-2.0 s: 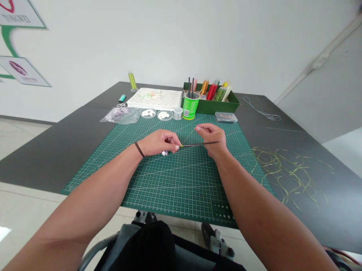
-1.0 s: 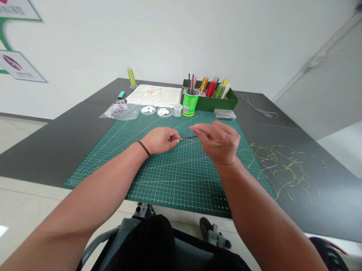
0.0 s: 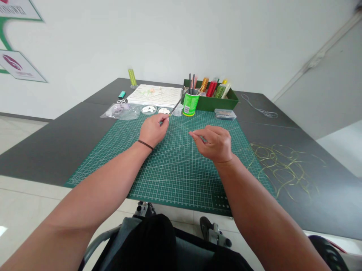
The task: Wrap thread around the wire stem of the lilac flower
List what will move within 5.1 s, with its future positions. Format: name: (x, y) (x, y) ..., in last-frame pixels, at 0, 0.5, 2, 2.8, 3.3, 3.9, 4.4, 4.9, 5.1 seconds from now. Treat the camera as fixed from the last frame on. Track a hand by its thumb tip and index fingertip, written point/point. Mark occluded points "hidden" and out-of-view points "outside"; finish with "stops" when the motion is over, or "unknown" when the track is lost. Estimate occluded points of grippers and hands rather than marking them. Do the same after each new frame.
lilac flower on dark wire stem: (171, 113) (176, 112) (187, 120) (187, 122) (185, 121) (185, 122) stops
left hand: (167, 119)/(169, 120) (172, 120)/(174, 118) (181, 127)/(181, 126) (182, 127)/(182, 127) (180, 126)/(181, 127) (182, 128)/(182, 127) (184, 128)/(182, 130) (185, 130)/(181, 133) (185, 130)/(180, 135)
right hand: (191, 133)/(192, 137) (201, 130)/(202, 114) (183, 131)/(182, 132) (184, 130)/(183, 132) (185, 128)/(185, 132) (185, 128)/(185, 131) (185, 128)/(186, 131) (184, 128)/(183, 130) (183, 129)/(182, 128)

